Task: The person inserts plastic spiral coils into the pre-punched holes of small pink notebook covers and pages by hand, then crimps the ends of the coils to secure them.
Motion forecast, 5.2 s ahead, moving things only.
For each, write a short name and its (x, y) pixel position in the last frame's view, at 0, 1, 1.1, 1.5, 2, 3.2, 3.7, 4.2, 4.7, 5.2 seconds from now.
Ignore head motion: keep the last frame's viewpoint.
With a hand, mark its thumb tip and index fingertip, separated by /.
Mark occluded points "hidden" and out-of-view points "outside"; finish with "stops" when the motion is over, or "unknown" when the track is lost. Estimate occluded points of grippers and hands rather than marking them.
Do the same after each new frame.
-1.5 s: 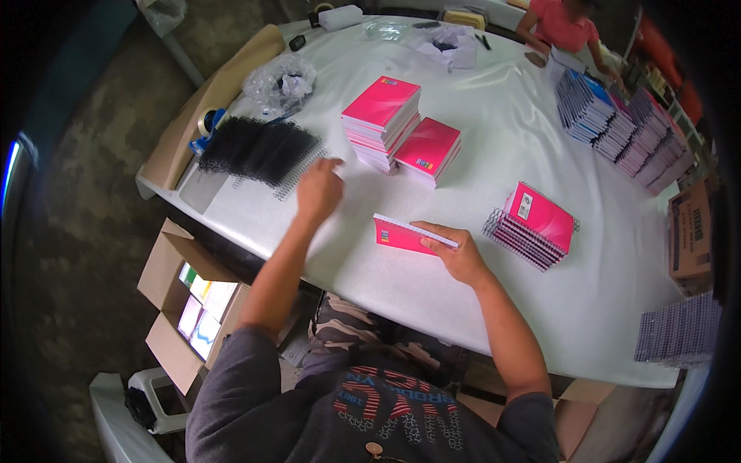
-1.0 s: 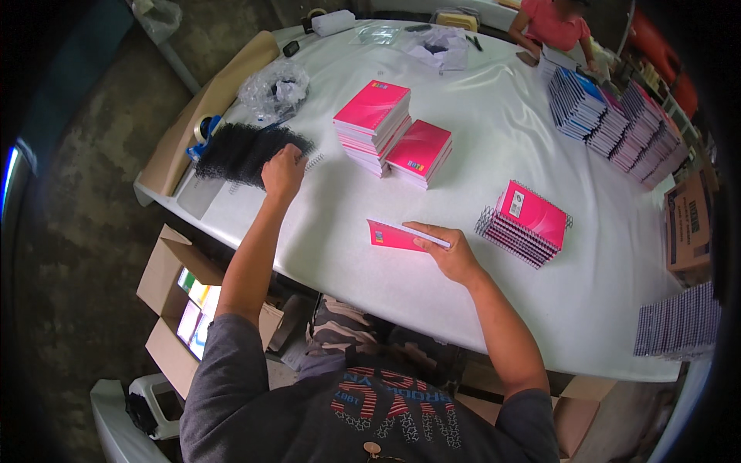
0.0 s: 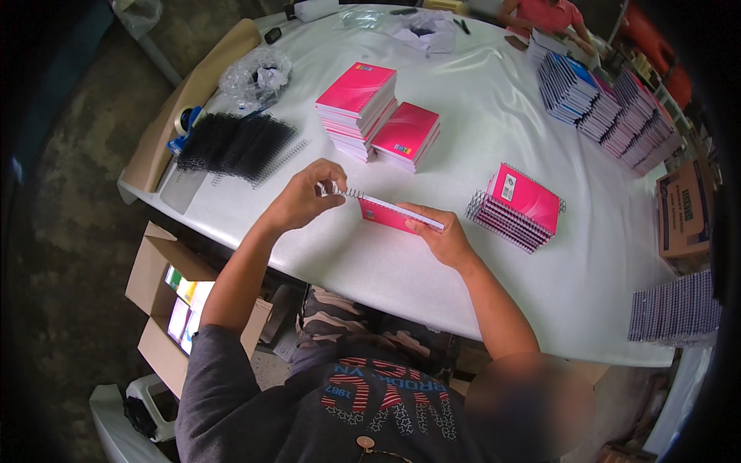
pink notebook: (398, 216) (371, 239) (372, 242) (361, 266) (366, 284) hidden (420, 258) (414, 273) (421, 260) (420, 271)
black spiral coil: (332, 190) (309, 196) (307, 209) (302, 228) (303, 241) (331, 249) (426, 238) (425, 249) (441, 241) (441, 259)
left hand: (348, 196)/(347, 184) (363, 262)/(335, 203) (363, 272)/(336, 211) (353, 289)/(317, 222) (362, 295)/(322, 228) (390, 316)/(362, 239) (389, 289)/(390, 243) (401, 242)/(410, 235) (413, 230)/(422, 222) (415, 249)/(423, 242)
right hand: (409, 224)/(400, 206) (383, 246)/(373, 228) (382, 249)/(373, 227) (374, 272)/(366, 256) (375, 288)/(360, 269) (370, 296)/(366, 268) (371, 302)/(405, 232) (415, 251)/(419, 241) (427, 246)/(436, 234) (428, 264)/(438, 253)

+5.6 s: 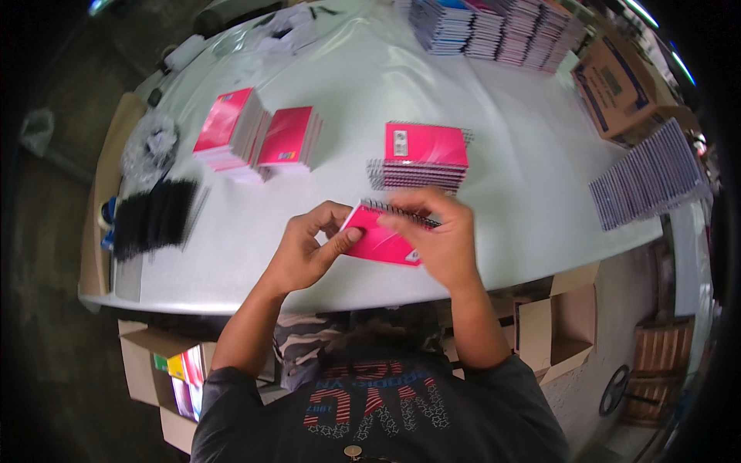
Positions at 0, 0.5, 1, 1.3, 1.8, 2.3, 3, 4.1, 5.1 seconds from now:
pink notebook: (384, 235) (422, 140) stops
pink notebook: (286, 135) (286, 135) (286, 135) (280, 132) (287, 229) (290, 233) (310, 226) (307, 229) (297, 270)
black spiral coil: (399, 212) (432, 120) stops
black spiral coil: hidden hidden hidden hidden hidden hidden hidden (263, 231) (252, 269)
left hand: (357, 226)/(353, 218) (395, 136)/(390, 131) (372, 129)/(361, 120) (283, 173)/(284, 152) (252, 254)/(236, 221) (244, 224)/(243, 216) (205, 197)/(212, 202) (267, 240)/(268, 225) (303, 288)/(234, 249)
right hand: (398, 211)/(405, 192) (469, 142)/(467, 135) (466, 145)/(474, 140) (430, 168)/(451, 151) (302, 225)/(285, 210) (304, 239)/(287, 226) (323, 230)/(309, 218) (323, 229)/(308, 218) (313, 267)/(290, 256)

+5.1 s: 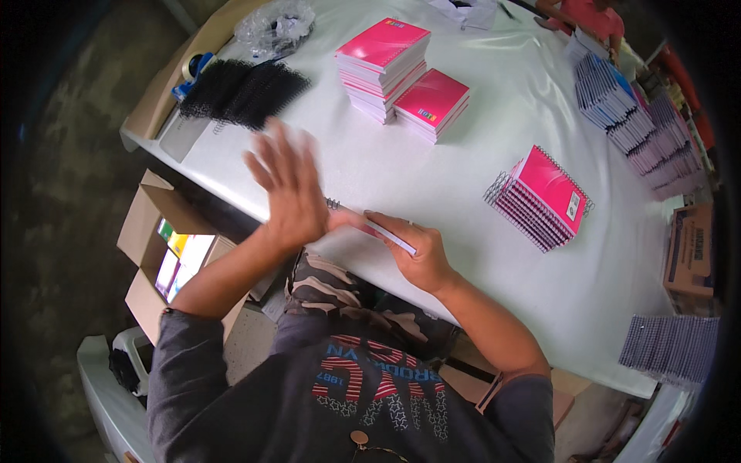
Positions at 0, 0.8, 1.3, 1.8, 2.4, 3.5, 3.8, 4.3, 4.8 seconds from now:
pink notebook: (373, 229) (387, 211) (406, 237) (411, 196) (449, 214) (409, 229) (421, 216) (572, 187) (560, 189)
black spiral coil: (324, 200) (353, 181) (357, 198) (413, 182) (442, 193) (418, 197) (440, 190) (562, 207) (549, 207)
left hand: (361, 248)/(319, 171) (388, 291)/(376, 217) (405, 281)/(392, 205) (417, 295)/(405, 221) (391, 236)/(404, 182) (389, 194)/(393, 190) (391, 186)/(400, 176) (554, 158)/(545, 140) (528, 172)/(518, 159)
right hand: (385, 234)/(372, 211) (395, 227)/(390, 195) (386, 240)/(392, 189) (403, 221)/(418, 169) (391, 254)/(422, 178) (412, 210)/(415, 198) (429, 197)/(436, 181) (582, 217)/(592, 218) (581, 214)/(586, 209)

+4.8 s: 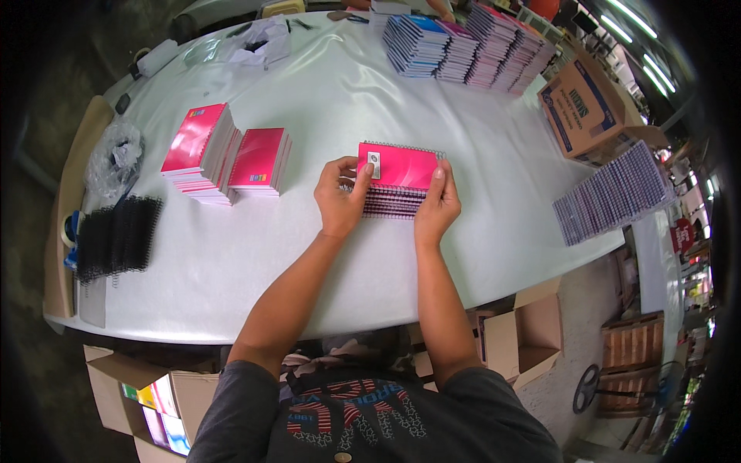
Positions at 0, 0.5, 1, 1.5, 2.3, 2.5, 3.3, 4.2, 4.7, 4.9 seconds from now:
pink notebook: (257, 157) (250, 159) (282, 239) (282, 251) (306, 245) (289, 250) (300, 243) (296, 243) (294, 246) (297, 240)
black spiral coil: hidden hidden hidden hidden hidden hidden hidden hidden (159, 230) (223, 226)
bunch of black spiral coils: (138, 234) (138, 234) (138, 234) (138, 234) (138, 234) (138, 234) (161, 238) stops
left hand: (369, 167)/(356, 161) (261, 183)/(258, 160) (241, 277)/(220, 233) (251, 259)/(242, 236) (122, 264)/(109, 225) (104, 241)/(95, 203) (180, 235)/(164, 217) (182, 236)/(175, 235) (156, 228)/(154, 226) (212, 234)/(221, 235)
right hand: (438, 169)/(443, 159) (429, 193)/(460, 173) (313, 232)/(297, 222) (294, 252)/(278, 233) (310, 246)/(296, 231) (304, 248)/(290, 232) (313, 245)/(298, 231) (310, 243)/(296, 230) (307, 247)/(292, 232) (309, 243)/(298, 227)

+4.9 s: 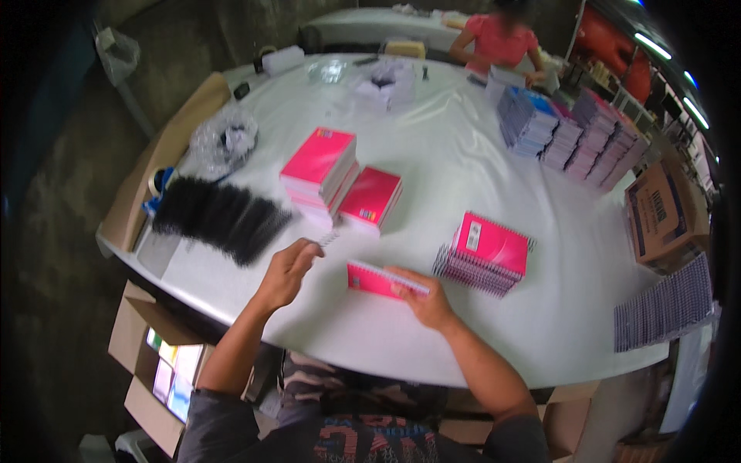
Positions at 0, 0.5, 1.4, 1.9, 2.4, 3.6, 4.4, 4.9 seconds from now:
pink notebook: (383, 281) (384, 282) (365, 283) (365, 282) (366, 288) (378, 291) (371, 295) (357, 317)
black spiral coil: (318, 244) (329, 268) (321, 266) (316, 264) (325, 267) (326, 274) (332, 278) (306, 293)
left hand: (306, 248)/(313, 251) (327, 264)/(325, 279) (319, 287)/(322, 256) (318, 263)/(322, 261) (323, 272)/(327, 261) (332, 272)/(328, 274) (337, 289)/(338, 274) (348, 338)/(332, 284)
right hand: (393, 287)/(387, 270) (392, 287)/(386, 270) (376, 290)/(367, 270) (377, 293)/(363, 272) (373, 298)/(360, 276) (387, 298)/(378, 281) (381, 303)/(370, 285) (369, 323)/(357, 304)

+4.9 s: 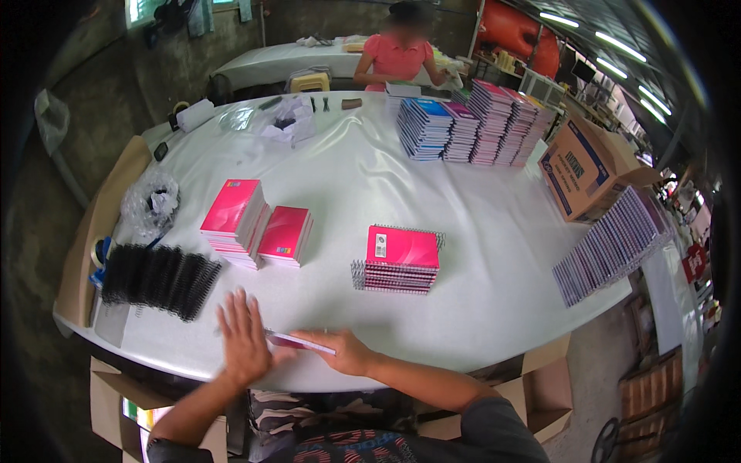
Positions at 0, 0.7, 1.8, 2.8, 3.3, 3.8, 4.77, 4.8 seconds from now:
pink notebook: (299, 344) (284, 371) (290, 339) (339, 373) (323, 349) (325, 347) (317, 344) (320, 349)
black spiral coil: (249, 332) (244, 348) (291, 321) (333, 347) (330, 333) (337, 332) (330, 328) (333, 335)
left hand: (298, 365)/(269, 319) (305, 412)/(271, 364) (341, 413)/(304, 353) (316, 346)/(318, 341) (300, 326)/(300, 321) (299, 321)/(299, 315) (295, 319)/(297, 315) (298, 324)/(299, 320)
right hand: (311, 347)/(295, 332) (300, 379)/(284, 358) (305, 371)/(320, 319) (321, 361)/(325, 344) outside outside (139, 336)/(111, 310) (147, 349)/(109, 313)

